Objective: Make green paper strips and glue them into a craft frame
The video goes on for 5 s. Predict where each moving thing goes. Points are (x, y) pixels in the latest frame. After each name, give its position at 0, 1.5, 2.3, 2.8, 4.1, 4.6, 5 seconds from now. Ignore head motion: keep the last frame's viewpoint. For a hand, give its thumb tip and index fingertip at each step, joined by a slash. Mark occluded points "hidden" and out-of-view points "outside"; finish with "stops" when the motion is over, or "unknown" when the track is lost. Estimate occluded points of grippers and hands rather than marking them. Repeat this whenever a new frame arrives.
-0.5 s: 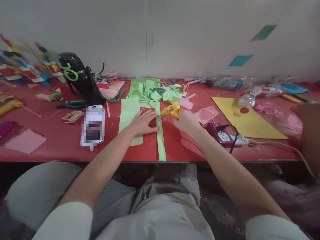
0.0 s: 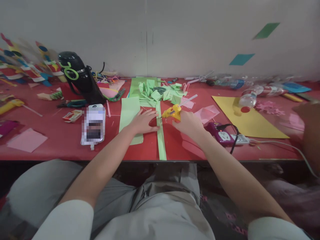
yellow hot glue gun: (174, 111) (178, 125) (180, 132) (183, 142) (194, 114) (193, 110) (192, 110)
narrow folded green paper strip: (160, 130) (160, 129) (160, 129) (160, 129) (160, 130) (155, 131) (152, 133)
left hand: (160, 128)/(159, 115) (160, 128)/(159, 115) (160, 128)/(159, 115) (160, 128)/(159, 115) (160, 128)/(160, 115) (155, 129)/(159, 117) (153, 133)/(161, 122)
right hand: (174, 121)/(178, 117) (184, 135)/(184, 132) (186, 141)/(187, 139) (192, 151)/(192, 150) (193, 124)/(195, 119) (195, 122)/(196, 113) (175, 125)/(166, 126)

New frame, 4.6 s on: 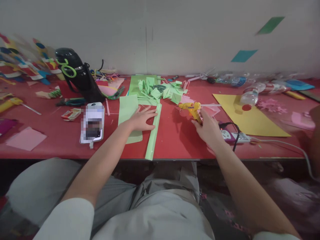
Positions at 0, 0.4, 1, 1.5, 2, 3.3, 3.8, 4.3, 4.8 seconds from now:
narrow folded green paper strip: (154, 129) (152, 132) (153, 133) (151, 133) (153, 138) (156, 136) (158, 136) stops
wide light green paper sheet: (129, 117) (129, 117) (129, 117) (126, 115) (126, 109) stops
left hand: (155, 127)/(159, 115) (153, 132)/(161, 121) (149, 133)/(155, 120) (143, 123)/(143, 108) (143, 109)/(144, 106) (136, 136)/(140, 137) (138, 135)/(140, 138) (138, 138)/(142, 139) (138, 138)/(143, 140)
right hand: (195, 120)/(197, 111) (175, 124)/(166, 124) (169, 125)/(168, 125) (172, 127)/(170, 128) (177, 131)/(174, 133) (180, 133)/(176, 135) (180, 135)/(177, 137) (181, 138)/(174, 138) (182, 139)/(174, 140)

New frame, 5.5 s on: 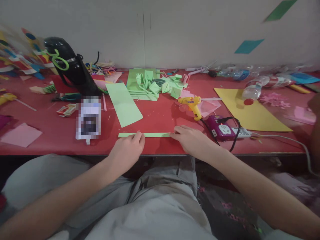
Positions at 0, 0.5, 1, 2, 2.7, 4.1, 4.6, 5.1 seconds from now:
left hand: (135, 144)/(142, 137) (149, 154)/(145, 136) (143, 154)/(143, 136) (138, 154)/(135, 132) (146, 156)/(144, 137) (142, 154)/(141, 135) (129, 141)/(127, 123) (140, 116)/(136, 120)
right hand: (181, 139)/(172, 137) (173, 145)/(170, 135) (177, 148)/(176, 137) (178, 148)/(180, 135) (172, 145)/(173, 134) (176, 147)/(174, 136) (188, 143)/(186, 132) (154, 118)/(155, 121)

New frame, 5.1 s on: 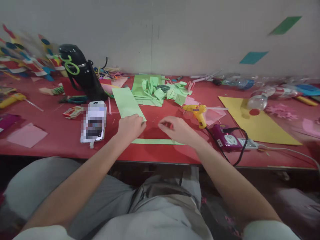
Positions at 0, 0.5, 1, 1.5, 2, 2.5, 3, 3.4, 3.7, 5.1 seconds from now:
wide light green paper sheet: (129, 107) (143, 101) (161, 118) (167, 106) (164, 112) (164, 116) (163, 117) (158, 123) (157, 125) (158, 126)
left hand: (144, 122)/(140, 125) (152, 121)/(156, 117) (141, 115)/(139, 107) (129, 112)/(130, 110) (145, 112)/(152, 101) (151, 115)/(158, 98) (144, 109)/(146, 103) (138, 114)/(140, 116) (134, 117)/(139, 119) (158, 129)/(156, 118)
right hand: (159, 125)/(160, 128) (160, 107)/(158, 107) (175, 106)/(170, 105) (189, 96)/(182, 93) (188, 107)/(181, 106) (188, 111)/(183, 110) (187, 108)/(181, 106) (179, 114)/(175, 116) (177, 119)/(173, 121) (165, 125)/(161, 118)

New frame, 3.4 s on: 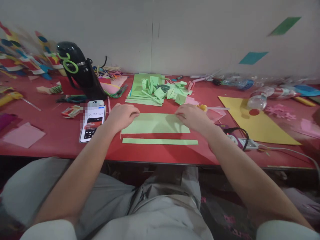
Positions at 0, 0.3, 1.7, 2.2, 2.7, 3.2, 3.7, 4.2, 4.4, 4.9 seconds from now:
wide light green paper sheet: (158, 123) (156, 125) (158, 126) (158, 126) (159, 126) (169, 102) (158, 144) (162, 156) (159, 157) (158, 158)
left hand: (138, 113)/(139, 116) (134, 117)/(138, 119) (158, 129)/(156, 118) (157, 129)/(156, 119) (156, 126)/(155, 120) (146, 98)/(150, 96) (166, 117)/(162, 122) (158, 113)/(157, 113) (157, 113)/(154, 114) (155, 113)/(154, 114)
right hand: (180, 114)/(175, 116) (177, 119)/(173, 121) (165, 125)/(161, 118) (173, 125)/(167, 118) (173, 119)/(171, 119) (180, 82)/(184, 66) (157, 107)/(158, 96) (155, 118)/(160, 119) (153, 119)/(159, 120) (153, 120)/(159, 121)

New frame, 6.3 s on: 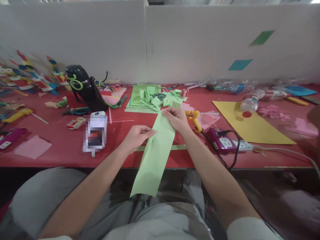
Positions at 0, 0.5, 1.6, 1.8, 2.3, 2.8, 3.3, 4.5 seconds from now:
wide light green paper sheet: (156, 152) (159, 143) (156, 131) (156, 130) (153, 125) (150, 120) (153, 123) (156, 137)
left hand: (158, 131)/(156, 134) (152, 150)/(147, 148) (139, 141)/(134, 141) (138, 139)/(135, 140) (129, 133)/(126, 132) (121, 121)/(119, 120) (122, 121)/(120, 119) (133, 128)/(134, 129)
right hand: (162, 110)/(163, 114) (171, 103)/(171, 107) (183, 96)/(182, 101) (184, 96)/(182, 100) (187, 95)/(183, 99) (186, 97)/(184, 102) (189, 103)/(189, 106) (177, 129)/(174, 132)

